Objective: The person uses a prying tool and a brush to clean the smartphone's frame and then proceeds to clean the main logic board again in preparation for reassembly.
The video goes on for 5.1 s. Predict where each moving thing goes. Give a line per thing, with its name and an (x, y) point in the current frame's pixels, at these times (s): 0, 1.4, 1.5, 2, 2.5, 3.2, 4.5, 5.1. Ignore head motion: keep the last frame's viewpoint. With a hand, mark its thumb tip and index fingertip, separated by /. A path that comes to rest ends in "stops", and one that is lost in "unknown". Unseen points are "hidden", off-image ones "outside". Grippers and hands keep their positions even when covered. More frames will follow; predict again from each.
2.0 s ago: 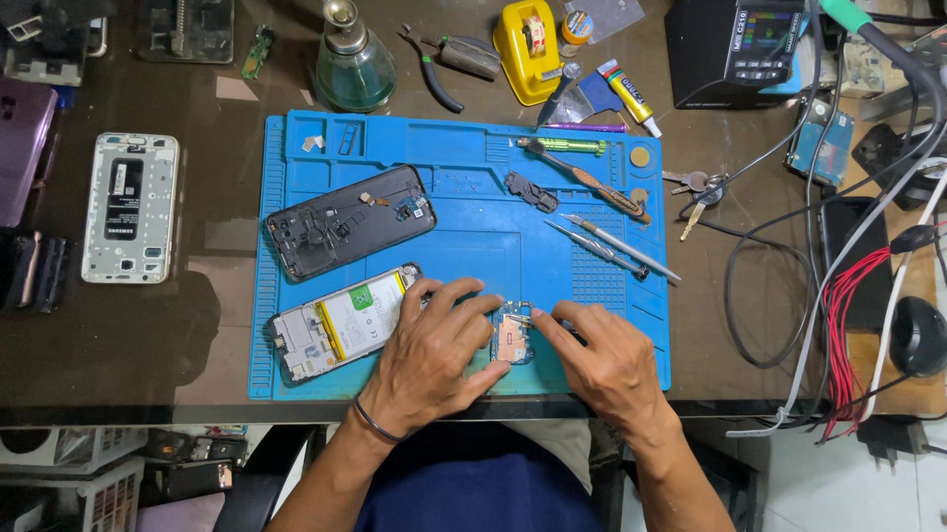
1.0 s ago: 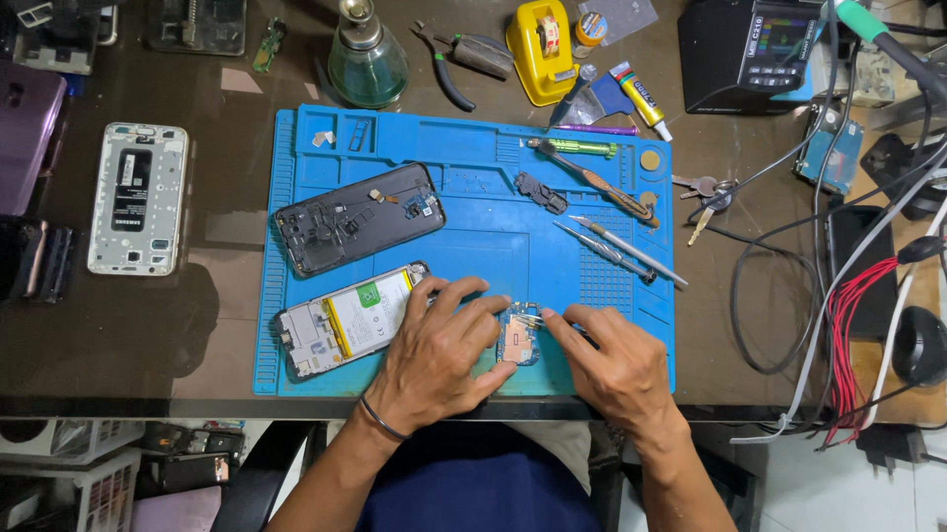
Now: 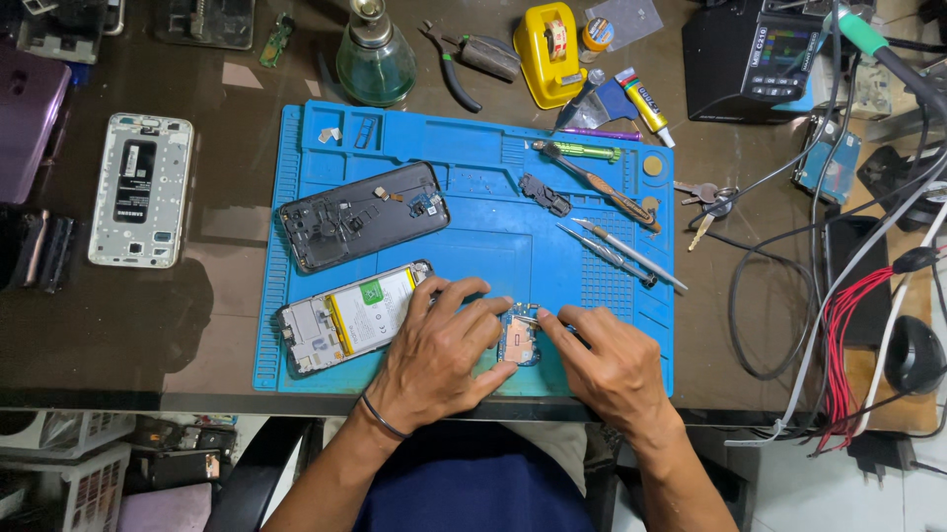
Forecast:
silver metal tweezers: (530, 321) (840, 302) (912, 272) (881, 214) (866, 95) (871, 73) (859, 271) (582, 335)
right hand: (561, 323)/(536, 317) (821, 315)/(863, 286) (893, 292)/(927, 293) (875, 174)/(886, 143) (857, 65)/(851, 63) (840, 50)/(832, 52) (785, 329)/(899, 228) (600, 342)/(589, 330)

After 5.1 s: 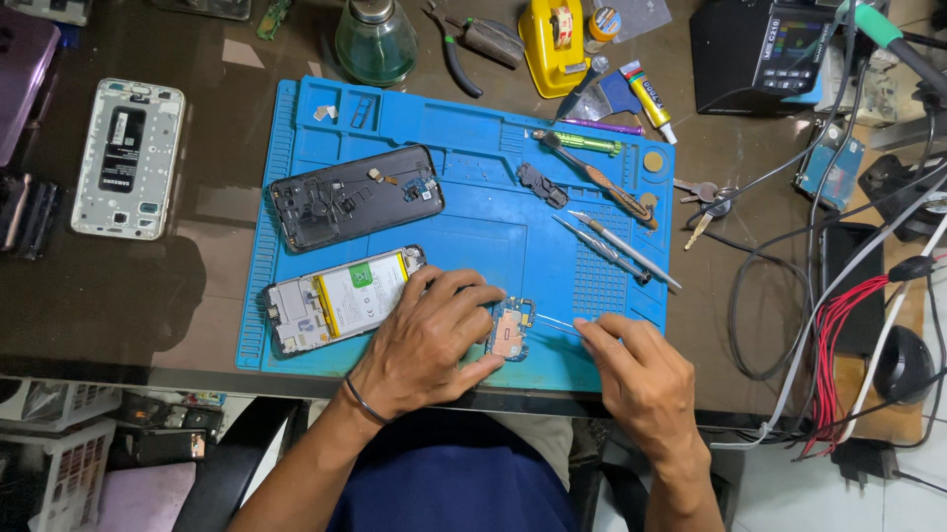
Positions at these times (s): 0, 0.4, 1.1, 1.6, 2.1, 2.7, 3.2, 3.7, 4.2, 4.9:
silver metal tweezers: (574, 328) (545, 320) (535, 317) (541, 317) (539, 315) (533, 313) (536, 310) (530, 323) (534, 346) (530, 351)
left hand: (501, 359)/(480, 333) (502, 356)/(477, 334) (505, 352)/(472, 342) (504, 350)/(469, 343) (507, 350)/(471, 343) (505, 350)/(470, 343) (506, 350)/(469, 343) (505, 348)/(470, 341) (519, 360)/(510, 333) (515, 364)/(505, 348)
right hand: (592, 336)/(582, 323) (576, 322)/(554, 312) (580, 319)/(544, 317) (574, 316)/(547, 316) (582, 317)/(550, 318) (577, 322)/(542, 315) (577, 312)/(545, 310) (566, 319)/(538, 320) (561, 345)/(538, 340) (558, 353)/(539, 338)

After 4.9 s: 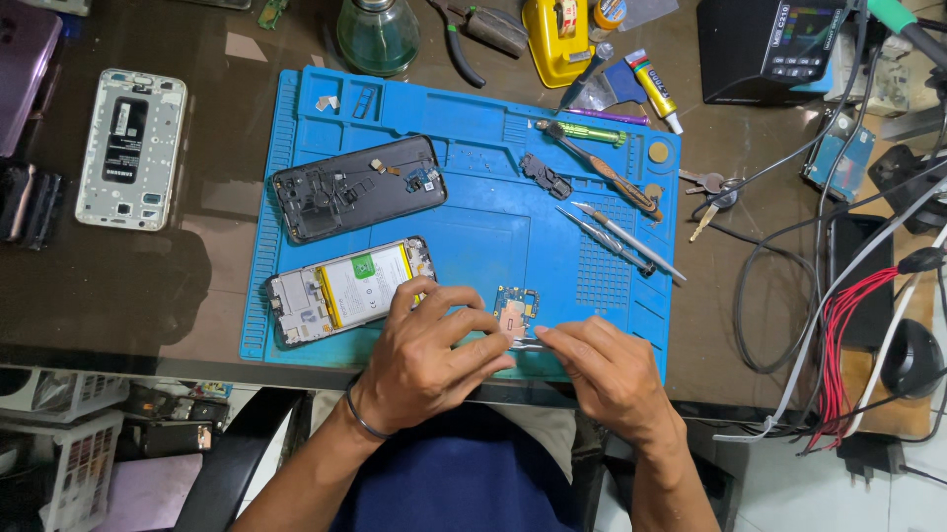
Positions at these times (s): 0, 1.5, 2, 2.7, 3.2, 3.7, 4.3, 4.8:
small phone logic board with copper shield: (513, 315) (510, 320) (515, 324) (527, 321) (525, 314) (523, 318) (533, 317) (531, 321)
silver metal tweezers: (531, 343) (537, 310) (589, 299) (606, 312) stops
left hand: (516, 356)/(506, 340) (509, 348)/(499, 284) (510, 352)/(506, 293) (519, 345)/(536, 284) (534, 358)/(535, 272) (538, 361)/(534, 277) (543, 364)/(542, 278) (531, 362)/(544, 277)
right hand: (560, 346)/(541, 330) (576, 312)/(548, 304) (607, 304)/(600, 293) (558, 314)/(553, 291) (549, 322)/(557, 283) (545, 323)/(552, 282) (559, 363)/(569, 309) (546, 368)/(544, 332)

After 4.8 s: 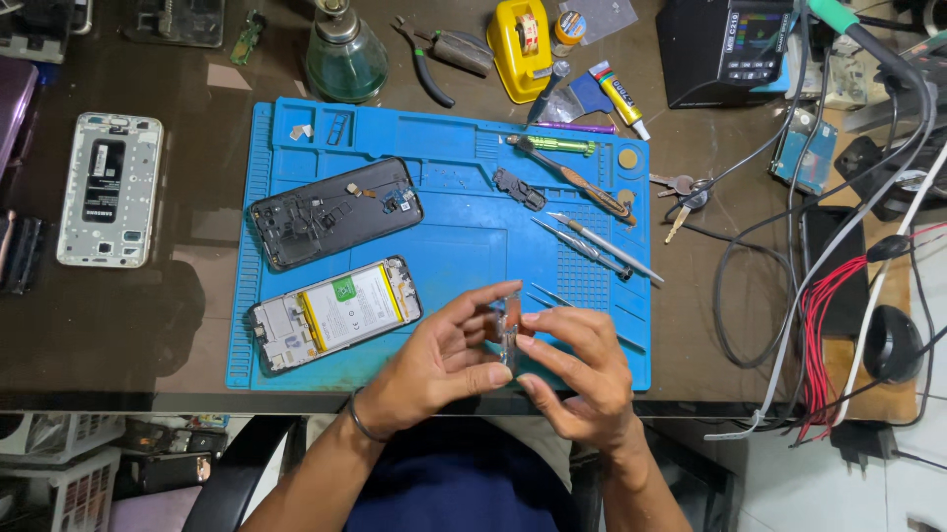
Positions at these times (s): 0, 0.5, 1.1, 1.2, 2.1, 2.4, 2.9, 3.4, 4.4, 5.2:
small phone logic board with copper shield: (507, 331) (495, 319) (491, 313) stops
brown-handled cleaning brush: (574, 179) (574, 179) (593, 177) (598, 221) (530, 342) (544, 330) (507, 345) (532, 316) (519, 332) (538, 319)
left hand: (508, 372)/(519, 287) (497, 357)/(485, 282) (499, 352)/(474, 302) (500, 351)/(471, 315) (494, 351)/(462, 317) (504, 346)/(462, 299) (478, 357)/(473, 333) (472, 359)/(478, 320) (475, 358)/(478, 323) (473, 356)/(482, 316)
right hand: (524, 377)/(520, 342) (616, 251)/(622, 225) (603, 191)/(594, 173) (619, 239)/(600, 215) (551, 356)/(526, 328) (560, 342)/(544, 318) (530, 359)/(497, 335) (554, 336)/(524, 307) (544, 354)/(511, 327) (579, 338)/(531, 311)

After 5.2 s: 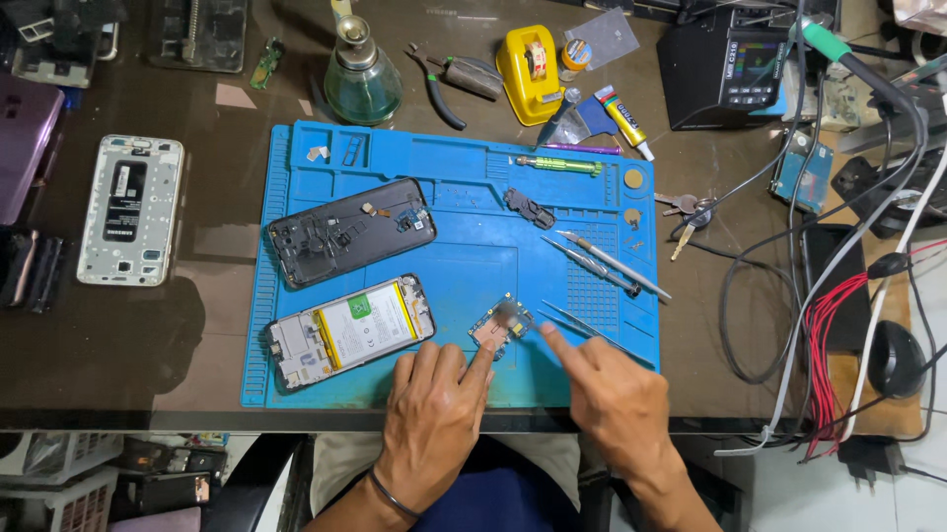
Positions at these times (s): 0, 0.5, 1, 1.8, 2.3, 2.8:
brown-handled cleaning brush: (550, 335) (569, 340) (555, 351) (562, 357) stops
right hand: (590, 354)/(544, 327) (595, 361)/(564, 334) (587, 372)/(550, 341) (595, 384)/(557, 348) (586, 379)/(556, 347) (583, 378)/(559, 351)

